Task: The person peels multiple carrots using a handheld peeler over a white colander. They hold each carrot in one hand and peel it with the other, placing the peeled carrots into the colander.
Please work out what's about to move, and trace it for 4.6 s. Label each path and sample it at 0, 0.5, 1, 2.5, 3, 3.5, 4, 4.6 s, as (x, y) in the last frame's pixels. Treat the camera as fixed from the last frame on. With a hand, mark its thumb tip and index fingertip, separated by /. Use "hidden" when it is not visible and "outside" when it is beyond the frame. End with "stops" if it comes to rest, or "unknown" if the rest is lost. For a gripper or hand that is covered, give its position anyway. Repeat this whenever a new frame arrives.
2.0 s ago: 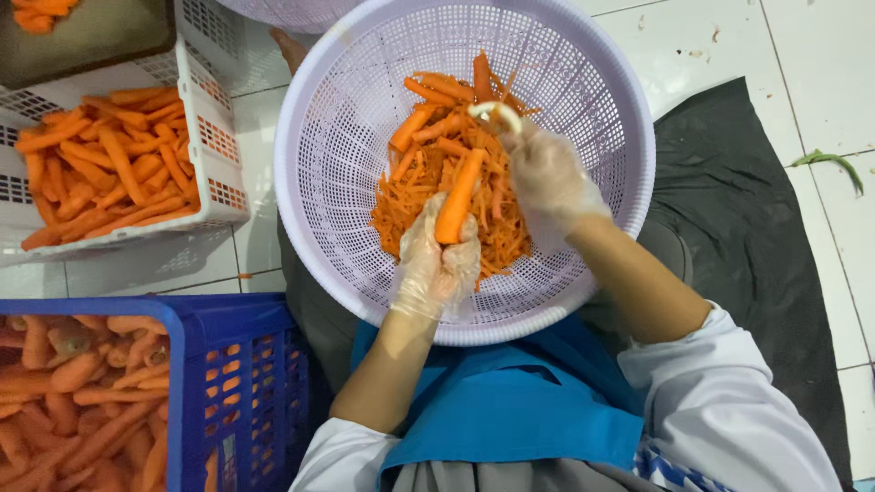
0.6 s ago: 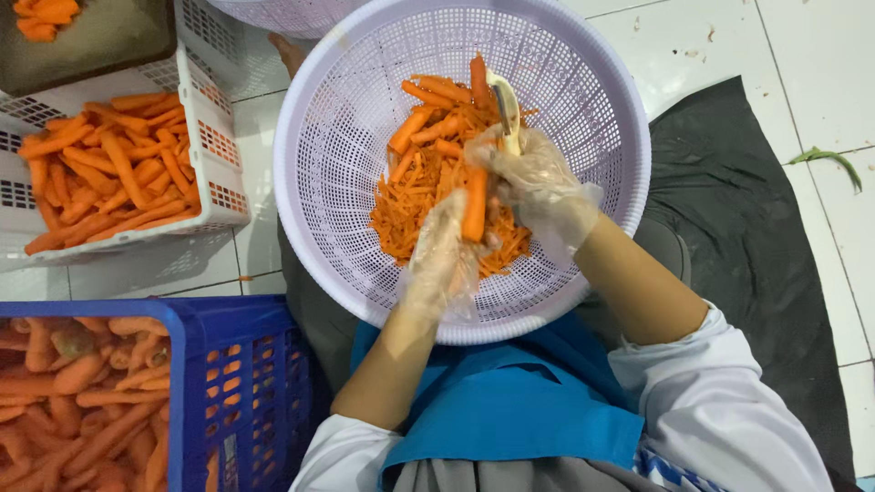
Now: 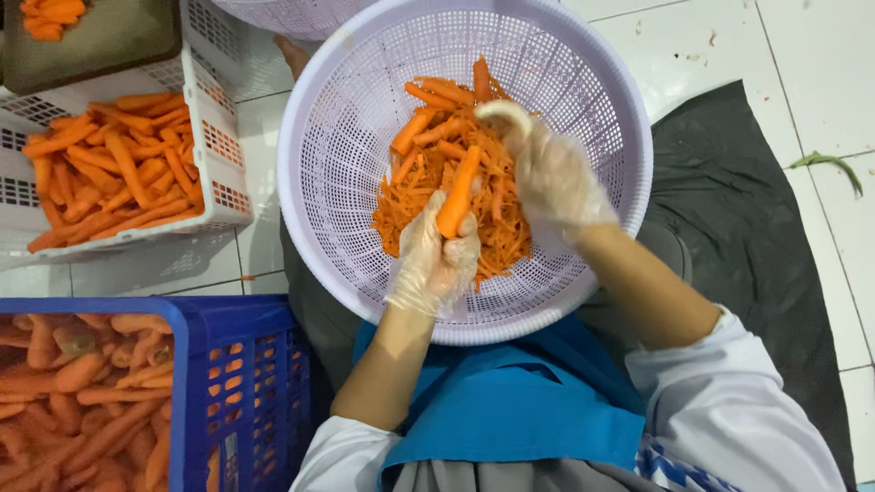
white handheld peeler: (507, 113) (505, 109) (487, 129) (507, 110) (555, 87) (524, 114) (501, 116) (478, 161)
thick tapered carrot: (458, 193) (475, 199) (461, 192) (488, 149) (486, 149) (483, 149) (456, 183) (456, 188)
left hand: (434, 190)/(467, 192) (450, 196)/(475, 195) (439, 189)/(470, 193) (443, 179)/(469, 173) (481, 181)/(466, 181) (480, 150)/(491, 172) (434, 168)/(458, 165) (431, 186)/(466, 198)
right hand: (510, 136)/(516, 125) (478, 144)/(482, 152) (500, 150)/(520, 154) (520, 127)/(516, 145) (553, 101)/(542, 127) (483, 156)/(489, 139) (501, 135)/(497, 141) (488, 170)/(493, 170)

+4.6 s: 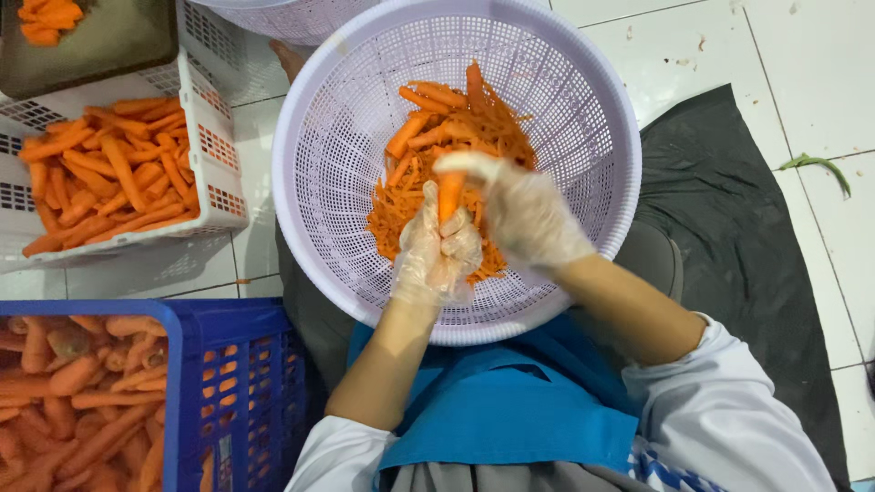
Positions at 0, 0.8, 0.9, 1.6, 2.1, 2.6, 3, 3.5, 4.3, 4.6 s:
white handheld peeler: (470, 164) (499, 130) (494, 135) (452, 191) (501, 116) (528, 92) (485, 128) (452, 190) (523, 96) (462, 170)
left hand: (424, 189)/(460, 201) (431, 172)/(452, 135) (429, 175)/(455, 140) (425, 178)/(456, 182) (422, 170)/(451, 156) (427, 178)/(457, 169) (437, 174)/(473, 166) (438, 171)/(457, 167) (429, 176)/(458, 151) (427, 170)/(464, 162)
right hand: (480, 173)/(485, 173) (507, 152)/(509, 149) (511, 159)/(512, 151) (467, 185)/(474, 186) (513, 146)/(520, 160) (529, 108)/(533, 122) (506, 148)/(538, 159) (472, 190)/(492, 199) (528, 112)/(528, 142) (482, 168)/(503, 178)

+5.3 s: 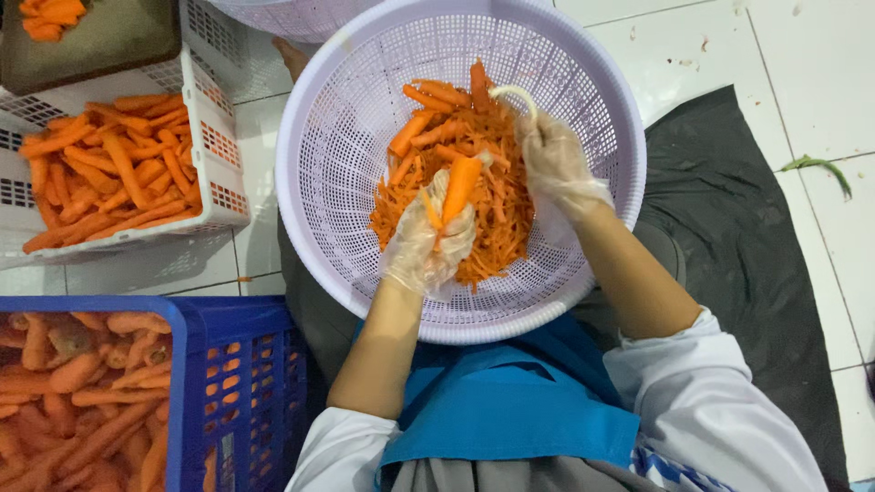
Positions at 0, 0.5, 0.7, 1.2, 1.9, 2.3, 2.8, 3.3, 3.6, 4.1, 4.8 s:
white handheld peeler: (518, 97) (502, 115) (519, 117) (507, 113) (530, 96) (478, 121) (477, 116) (494, 106) (452, 189) (461, 187) (497, 106)
thick tapered carrot: (458, 194) (436, 184) (363, 142) (61, 110) stops
long slender carrot: hidden hidden hidden hidden (458, 141) (443, 188) (449, 191) (448, 185) (451, 189) (461, 193) (461, 198)
left hand: (437, 179)/(476, 169) (460, 196)/(444, 175) (396, 166)/(380, 147) (377, 141)/(368, 120) (446, 146)/(452, 154) (417, 188)/(452, 182) (425, 193)/(453, 191) (425, 196)/(467, 187) (435, 191)/(458, 186) (443, 192)/(457, 187) (438, 199)/(459, 191)
right hand: (515, 138)/(509, 145) (485, 159)/(483, 150) (496, 154)/(493, 145) (492, 147)/(491, 142) (520, 124)/(509, 113) (490, 141)/(493, 148) (490, 133)/(501, 150) (510, 130)/(515, 136) (468, 188)/(477, 182) (475, 197)/(474, 180) (518, 132)/(522, 136)

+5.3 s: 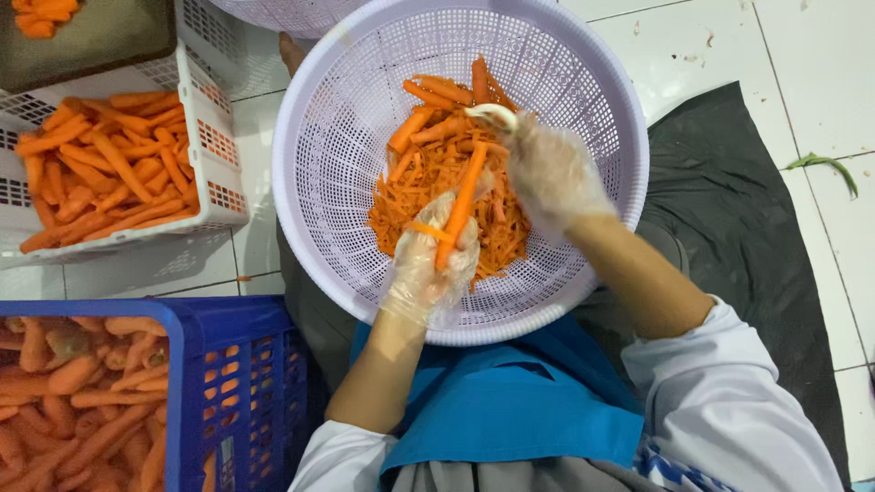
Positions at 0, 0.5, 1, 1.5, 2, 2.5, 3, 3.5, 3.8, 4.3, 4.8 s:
white handheld peeler: (496, 113) (561, 144) (500, 175) (489, 134) (514, 98) (490, 112) (506, 107) (507, 100) (455, 202) (462, 184) (461, 189)
long slender carrot: (462, 205) (484, 143) (496, 169) (469, 187) (465, 191) (464, 193) (462, 192) (465, 191) (461, 189) (455, 194) (456, 200)
left hand: (438, 205)/(469, 198) (419, 162)/(453, 147) (474, 202)/(488, 181) (453, 200)/(461, 203) (442, 204)/(481, 191) (443, 199)/(465, 199) (439, 202)/(475, 187) (438, 204)/(482, 197) (442, 193)/(463, 193) (436, 191)/(454, 201) (435, 192)/(458, 198)
right hand: (507, 133)/(506, 144) (504, 164)/(502, 174) (473, 210)/(471, 210) (510, 147)/(504, 127) (518, 113)/(527, 125) (508, 129)/(516, 127) (504, 140)/(511, 137) (510, 126)/(499, 118) (473, 197)/(480, 187) (483, 178)/(482, 169) (488, 190)/(500, 196)

